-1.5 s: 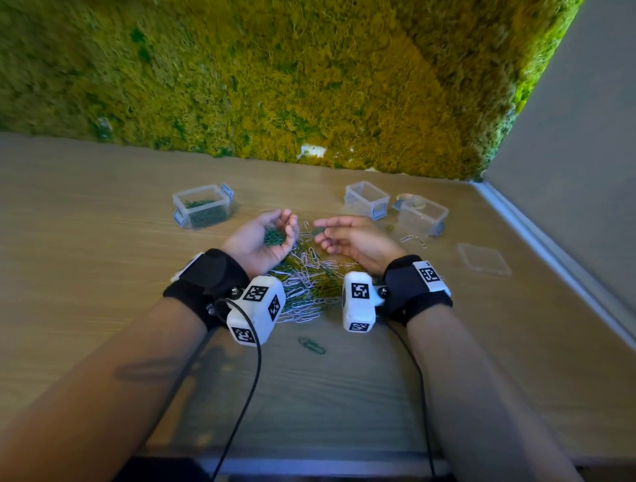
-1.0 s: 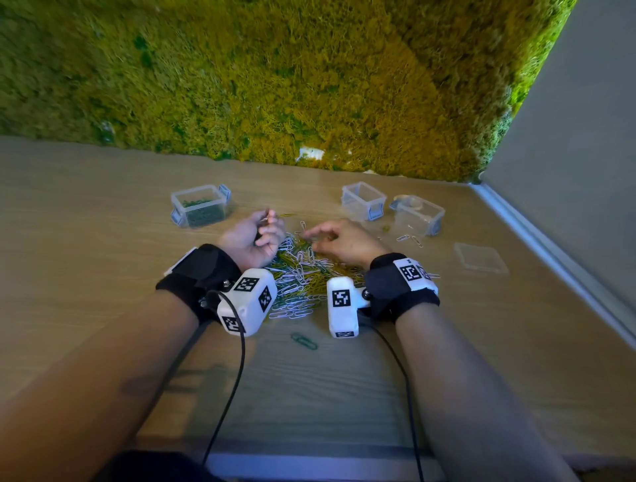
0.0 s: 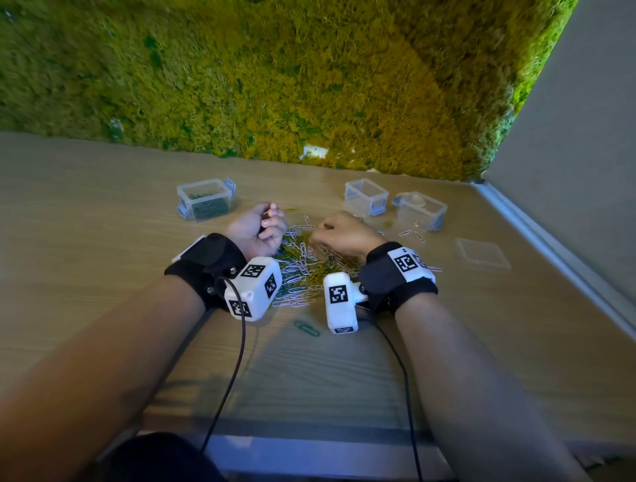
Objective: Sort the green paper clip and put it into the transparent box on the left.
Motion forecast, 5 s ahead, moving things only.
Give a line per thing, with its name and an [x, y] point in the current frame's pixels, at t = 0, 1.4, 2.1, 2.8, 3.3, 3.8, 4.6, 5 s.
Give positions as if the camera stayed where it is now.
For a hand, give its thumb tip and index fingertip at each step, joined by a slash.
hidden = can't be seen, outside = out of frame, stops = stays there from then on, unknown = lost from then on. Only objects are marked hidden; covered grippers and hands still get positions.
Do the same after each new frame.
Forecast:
bunch of green paper clips: hidden [267, 226] [282, 230] [283, 230] [273, 224] [228, 222] [233, 227] [236, 230]
pile of mixed paper clips: [303, 266] [303, 266] [303, 266] [303, 266] [303, 266] [288, 264] [290, 270] [296, 269]
left hand: [278, 205]/[273, 209] [279, 204]/[278, 210] [288, 208]/[306, 208] [285, 208]/[302, 209] [288, 200]/[292, 203] [237, 204]/[242, 202] [249, 208]/[242, 208] [254, 210]/[250, 210]
right hand: [312, 242]/[316, 249] [311, 244]/[310, 242] [322, 214]/[324, 216] [323, 229]/[330, 237] [302, 221]/[315, 235] [278, 255]/[272, 248] [291, 265]/[286, 238] [323, 225]/[316, 221]

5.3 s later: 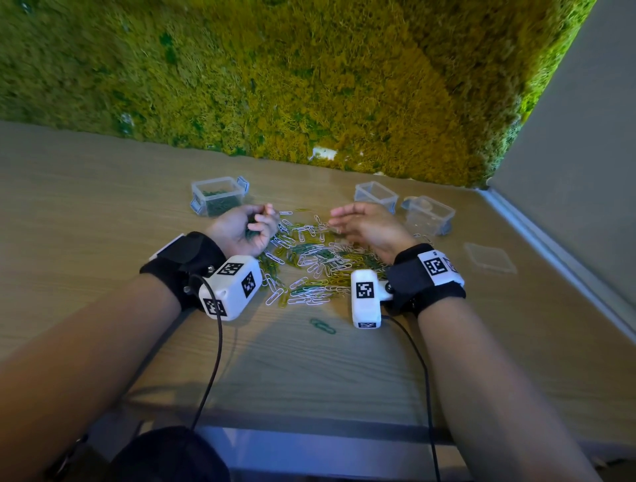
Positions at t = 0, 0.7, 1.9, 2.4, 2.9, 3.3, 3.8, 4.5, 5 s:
bunch of green paper clips: [252, 230] [262, 227] hidden [259, 237] [270, 239] [261, 232] [259, 237] [261, 227] [269, 232]
left hand: [269, 209]/[270, 208] [268, 208]/[282, 209] [289, 213]/[287, 214] [283, 214]/[285, 215] [290, 221]/[309, 226] [289, 220]/[281, 219] [294, 228]/[308, 229] [277, 210]/[280, 215] [274, 213]/[300, 219]
right hand: [345, 227]/[332, 217] [311, 236]/[311, 239] [321, 240]/[317, 248] [315, 254]/[315, 256] [317, 219]/[311, 215] [329, 250]/[330, 250] [336, 226]/[335, 230] [312, 242]/[317, 237] [314, 260]/[312, 256]

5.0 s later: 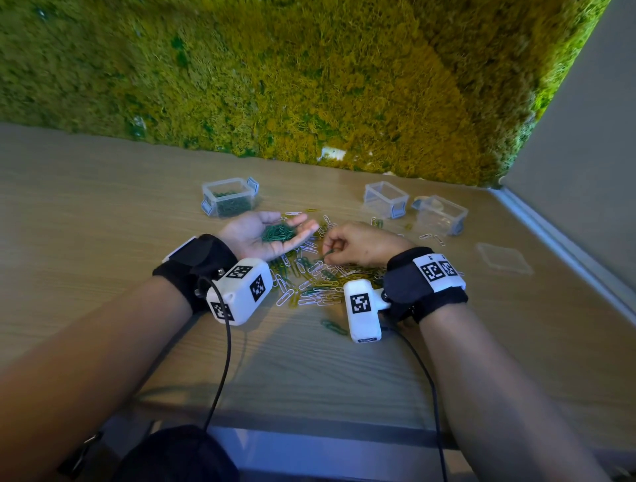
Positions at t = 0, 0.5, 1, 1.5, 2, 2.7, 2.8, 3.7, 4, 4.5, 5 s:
bunch of green paper clips: [279, 233] [289, 239] [221, 142] [232, 195] hidden hidden hidden hidden hidden hidden hidden
pile of mixed paper clips: [317, 273] [317, 273] [317, 273] [317, 273] [323, 261] [325, 270] stops
left hand: [284, 213]/[310, 220] [301, 221]/[316, 228] [216, 118]/[234, 132] [249, 163]/[252, 167] [293, 272]/[292, 239] [304, 229]/[309, 224] [305, 229]/[309, 224] [307, 228]/[314, 222] [314, 223]/[310, 223] [289, 215]/[292, 208] [310, 214]/[329, 227]
right hand: [324, 260]/[322, 257] [308, 228]/[310, 213] [332, 207]/[334, 193] [327, 221]/[326, 210] [301, 275]/[300, 222] [333, 224]/[322, 217] [332, 226]/[323, 217] [321, 228]/[312, 222] [312, 233]/[312, 224] [334, 226]/[343, 235] [324, 215]/[324, 209]

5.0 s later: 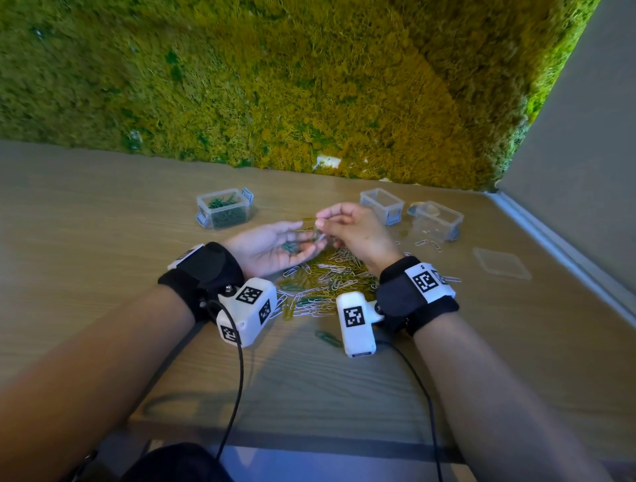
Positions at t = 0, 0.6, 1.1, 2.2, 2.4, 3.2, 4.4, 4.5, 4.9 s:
bunch of green paper clips: [290, 247] hidden hidden hidden hidden hidden [280, 243] [279, 245] [269, 241]
left hand: [304, 224]/[323, 237] [301, 240]/[318, 227] [297, 229]/[312, 225] [303, 229]/[302, 233] [300, 226]/[300, 231] [266, 245]/[266, 241] [303, 228]/[310, 234] [298, 235]/[308, 236] [287, 227]/[295, 224]
right hand: [317, 224]/[317, 219] [306, 244]/[305, 236] [328, 219]/[324, 225] [312, 237]/[310, 225] [306, 235]/[304, 225] [315, 242]/[314, 246] [302, 232]/[306, 232] [304, 237]/[304, 234] [314, 249]/[314, 242]

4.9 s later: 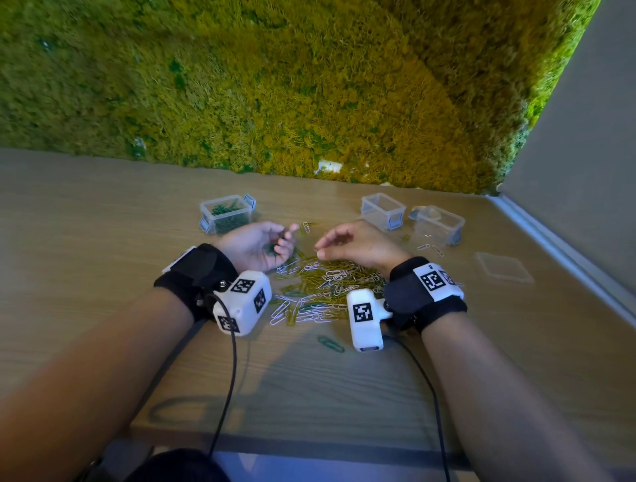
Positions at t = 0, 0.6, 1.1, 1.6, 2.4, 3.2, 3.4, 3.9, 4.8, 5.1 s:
bunch of green paper clips: [271, 246] [273, 246] [272, 246] [284, 251] [281, 252] [273, 241] [286, 248] hidden hidden hidden
left hand: [289, 232]/[298, 230] [280, 228]/[296, 223] [284, 225]/[301, 226] [292, 227]/[311, 233] [313, 239]/[301, 239] [286, 217]/[292, 226] [307, 224]/[312, 232] [309, 241]/[311, 244] [310, 236]/[315, 229] [308, 225]/[314, 227]
right hand: [317, 255]/[316, 248] [305, 284]/[302, 276] [306, 285]/[299, 281] [312, 232]/[309, 234] [329, 240]/[324, 238] [312, 256]/[315, 256] [315, 244]/[316, 249] [305, 248]/[322, 258] [311, 229]/[315, 238] [308, 235]/[312, 237]

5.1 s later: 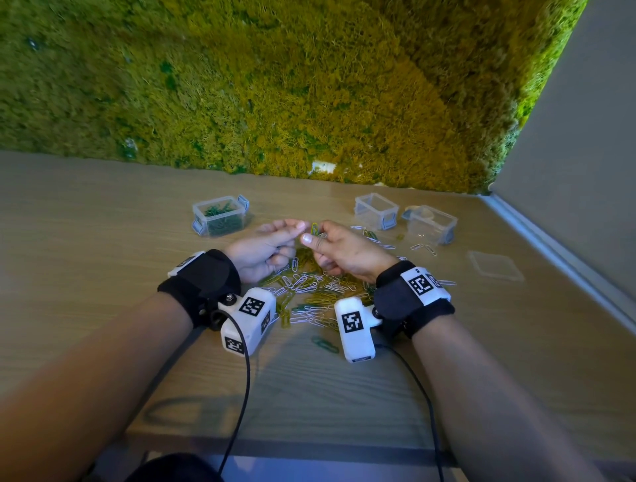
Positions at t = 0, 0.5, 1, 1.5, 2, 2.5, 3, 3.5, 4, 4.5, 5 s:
bunch of green paper clips: hidden hidden hidden hidden [270, 247] [276, 250] [275, 252] [275, 253] [279, 256] [284, 258] [289, 260]
left hand: [301, 226]/[307, 228] [302, 235]/[298, 239] [311, 239]/[311, 252] [303, 237]/[305, 244] [283, 222]/[292, 224] [293, 226]/[303, 231] [294, 230]/[292, 236] [295, 233]/[301, 237] [295, 235]/[306, 240] [298, 238]/[293, 241] [298, 235]/[320, 249]
right hand: [302, 236]/[306, 237] [311, 223]/[304, 228] [309, 226]/[312, 231] [302, 223]/[301, 223] [307, 273]/[306, 268] [329, 229]/[325, 231] [320, 270]/[321, 269] [328, 257]/[324, 246] [332, 241]/[334, 244] [324, 260]/[327, 253] [318, 227]/[315, 232]

